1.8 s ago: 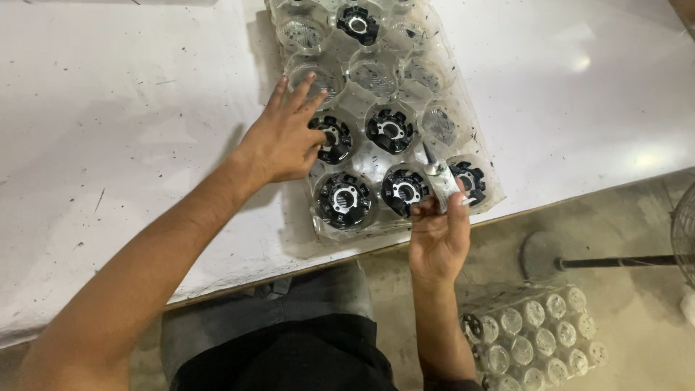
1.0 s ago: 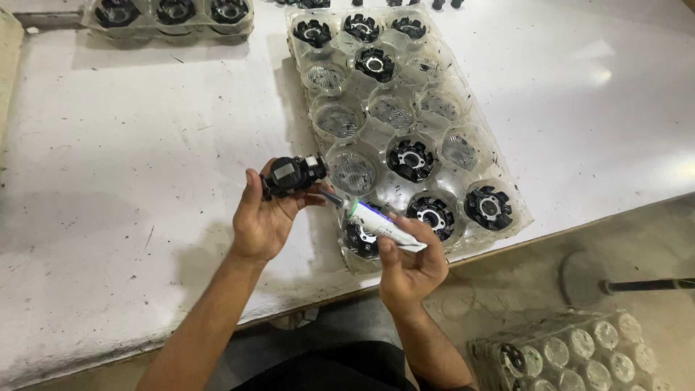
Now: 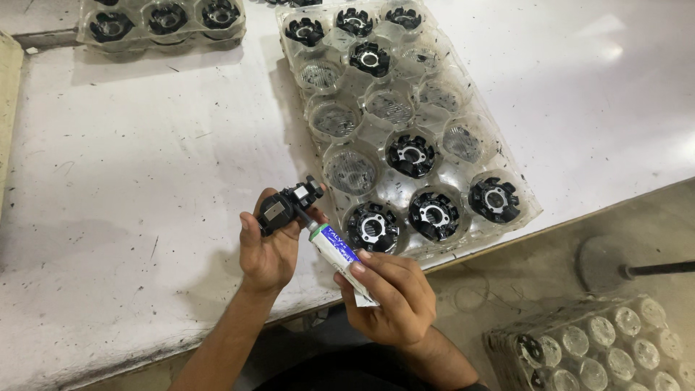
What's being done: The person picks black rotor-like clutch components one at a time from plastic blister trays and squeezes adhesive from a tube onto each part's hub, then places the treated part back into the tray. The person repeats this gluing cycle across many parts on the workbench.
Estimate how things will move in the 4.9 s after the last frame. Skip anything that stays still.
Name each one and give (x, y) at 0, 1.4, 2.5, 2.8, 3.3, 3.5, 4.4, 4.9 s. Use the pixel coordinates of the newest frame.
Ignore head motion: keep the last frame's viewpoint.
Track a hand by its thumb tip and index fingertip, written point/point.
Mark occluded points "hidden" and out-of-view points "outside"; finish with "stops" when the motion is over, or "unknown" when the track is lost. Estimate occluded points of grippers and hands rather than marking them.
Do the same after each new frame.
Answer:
white and blue adhesive tube: (339, 253) (484, 240) (457, 236) (452, 238) (388, 242) (375, 246) (322, 250) (315, 269)
black rotor with metal hub: (289, 205) (349, 163) stops
black rotor with metal hub: (219, 14) (219, 14) (219, 14) (219, 14) (277, 232) (262, 272) (231, 216) (247, 237)
left hand: (241, 216)/(290, 215) (366, 185)/(341, 169) (318, 240)/(312, 220) (287, 270)/(284, 257) (294, 250)/(274, 238) (252, 286)/(262, 270) (181, 215)/(213, 187) (200, 229)/(236, 209)
right hand: (338, 273)/(356, 265) (496, 257)/(503, 236) (476, 249)/(465, 228) (474, 249)/(462, 228) (402, 257)/(400, 233) (389, 261)/(389, 238) (327, 264)/(342, 250) (318, 277)/(332, 277)

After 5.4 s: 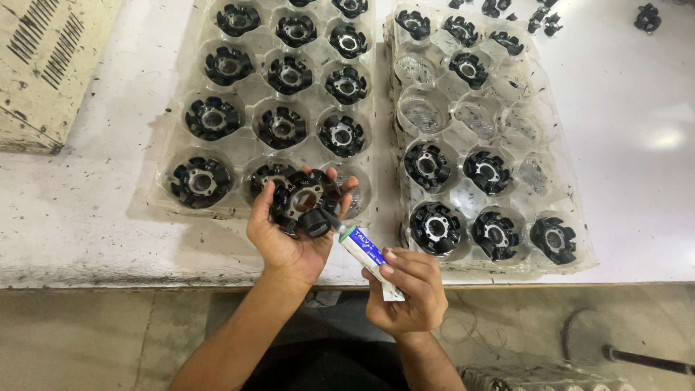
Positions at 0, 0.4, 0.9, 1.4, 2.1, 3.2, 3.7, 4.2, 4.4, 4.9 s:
white and blue adhesive tube: (367, 253) (371, 254) (393, 276) (390, 278) (392, 279) (464, 224) (446, 203) (393, 208) (394, 238) (385, 245)
black rotor with metal hub: (304, 202) (302, 200) (319, 221) (322, 230) (323, 227) (343, 196) stops
black rotor with metal hub: (341, 135) (341, 135) (341, 135) (341, 135) (341, 135) (342, 132) (329, 179) (289, 156) (314, 182) (317, 196)
left hand: (268, 180)/(306, 171) (266, 178)/(306, 168) (284, 226)/(316, 185) (321, 246)/(335, 203) (316, 235)/(333, 197) (361, 144)/(335, 136) (348, 195)/(324, 160) (249, 146)/(282, 109) (291, 179)/(314, 150) (316, 200)/(331, 165)
right hand: (364, 262)/(386, 266) (371, 265)/(391, 266) (396, 289)/(421, 283) (393, 283)/(412, 282) (398, 283)/(415, 284) (476, 241)/(488, 225) (454, 220)/(463, 202) (395, 220)/(412, 205) (393, 249)/(416, 243) (388, 250)/(405, 254)

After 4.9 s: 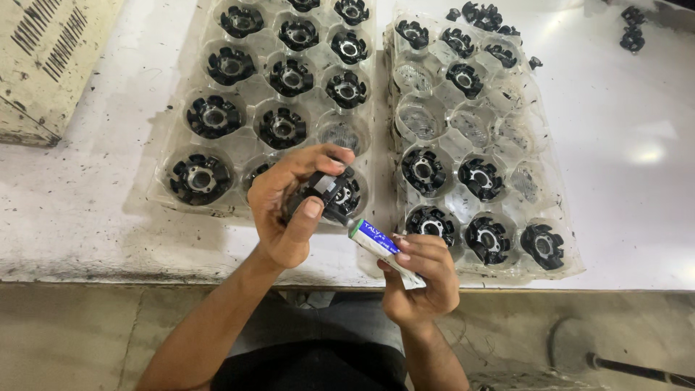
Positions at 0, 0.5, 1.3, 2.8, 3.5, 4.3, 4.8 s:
white and blue adhesive tube: (381, 247) (385, 227) (387, 226) (433, 213) (414, 148) (353, 185) (351, 196)
black rotor with metal hub: (318, 195) (318, 166) (308, 181) (343, 136) stops
black rotor with metal hub: (282, 128) (282, 128) (282, 128) (282, 128) (288, 112) (289, 142) (291, 148)
left hand: (316, 200)/(331, 166) (312, 164)/(330, 139) (268, 166)/(303, 148) (336, 105)/(342, 105) (285, 118)/(280, 119) (253, 119)/(292, 107) (266, 132)/(299, 116)
right hand: (384, 252)/(400, 256) (382, 232)/(403, 235) (384, 234)/(408, 236) (439, 223)/(461, 218) (425, 161)/(434, 143) (354, 197)/(373, 191) (352, 207)/(371, 205)

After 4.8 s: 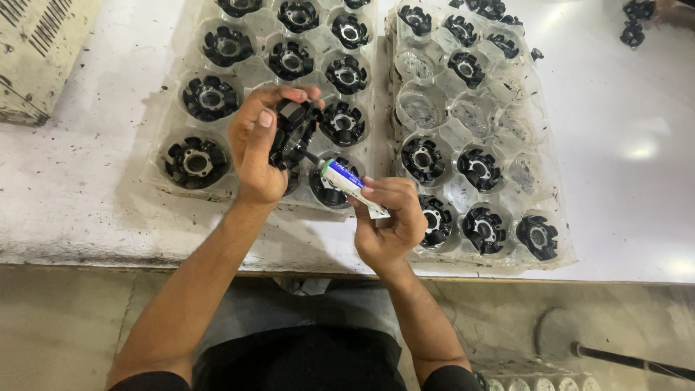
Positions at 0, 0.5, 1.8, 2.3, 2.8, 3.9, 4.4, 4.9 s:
white and blue adhesive tube: (350, 184) (352, 186) (358, 193) (355, 194) (385, 200) (395, 194) (367, 179) (361, 207)
black rotor with metal hub: (293, 131) (294, 134) (286, 154) (285, 156) (280, 111) stops
black rotor with metal hub: (282, 175) (282, 175) (282, 175) (282, 175) (282, 175) (283, 181) (252, 122) (295, 151)
left hand: (265, 115)/(299, 100) (267, 113)/(302, 99) (248, 137)/(279, 127) (246, 137)/(281, 128) (279, 78)/(284, 79) (282, 212)/(270, 175) (221, 126)/(247, 86) (273, 142)/(296, 120)
right hand: (350, 195)/(370, 193) (356, 193)/(372, 194) (357, 204)/(379, 207) (358, 204)/(380, 206) (384, 211)/(409, 208) (399, 206)/(417, 196) (366, 195)/(386, 182) (358, 218)/(381, 217)

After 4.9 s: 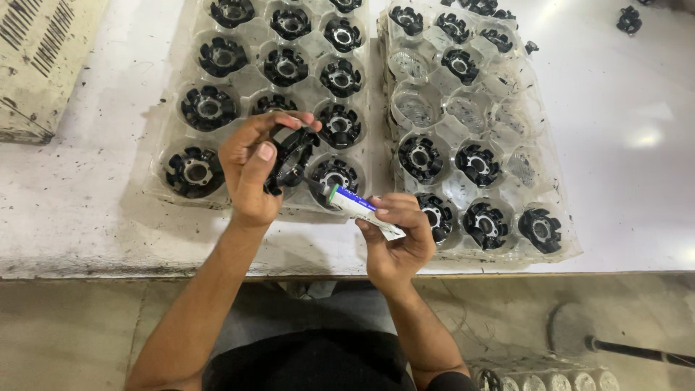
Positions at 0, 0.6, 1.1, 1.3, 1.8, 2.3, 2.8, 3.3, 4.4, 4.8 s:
white and blue adhesive tube: (361, 209) (354, 210) (358, 211) (359, 212) (361, 208) (366, 210) (365, 213) (386, 206) (398, 191) (379, 188)
black rotor with metal hub: (290, 155) (297, 163) (298, 163) (299, 163) (289, 160) (293, 173) (291, 175) (253, 144) (270, 177) (270, 177)
black rotor with metal hub: (195, 172) (195, 172) (195, 172) (195, 172) (195, 172) (195, 172) (195, 172) (195, 172) (195, 182) (181, 128)
left hand: (270, 148)/(292, 125) (281, 157)/(300, 132) (282, 155)/(300, 129) (281, 155)/(299, 128) (250, 144)/(283, 122) (252, 157)/(287, 142) (251, 156)/(285, 144) (231, 100)/(241, 110) (172, 202)/(193, 186) (142, 144)/(162, 96)
right hand: (358, 219)/(381, 217) (356, 217)/(374, 221) (358, 216)/(378, 221) (360, 217)/(378, 222) (363, 215)/(383, 220) (363, 218)/(389, 222) (362, 221)/(388, 225) (384, 214)/(408, 212) (405, 202)/(420, 192) (385, 199)/(397, 187)

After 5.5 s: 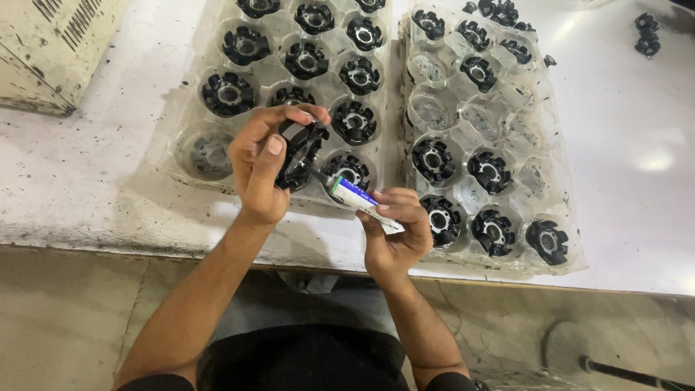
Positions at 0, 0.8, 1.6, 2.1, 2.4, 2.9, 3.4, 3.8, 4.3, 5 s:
white and blue adhesive tube: (359, 200) (358, 207) (371, 208) (371, 220) (373, 219) (377, 213) (370, 209) (385, 204) (407, 202) (389, 157)
black rotor with metal hub: (299, 152) (295, 159) (285, 161) (296, 173) (301, 170) (293, 160) (219, 154) (208, 161) stops
black rotor with metal hub: (228, 93) (228, 93) (228, 93) (228, 93) (228, 93) (228, 93) (228, 93) (232, 93) (248, 119) (283, 98)
left hand: (276, 138)/(303, 119) (282, 145)/(306, 124) (245, 139)/(280, 121) (258, 152)/(296, 140) (260, 152)/(296, 141) (237, 143)/(281, 134) (205, 130)/(215, 127) (236, 108)/(227, 97) (242, 135)/(254, 143) (273, 82)/(289, 53)
right hand: (358, 210)/(381, 211) (360, 212)/(380, 221) (369, 215)/(395, 222) (370, 223)/(392, 234) (370, 224)/(393, 232) (375, 220)/(400, 223) (370, 218)/(394, 217) (386, 212)/(408, 207) (412, 211)/(431, 204) (388, 172)/(410, 165)

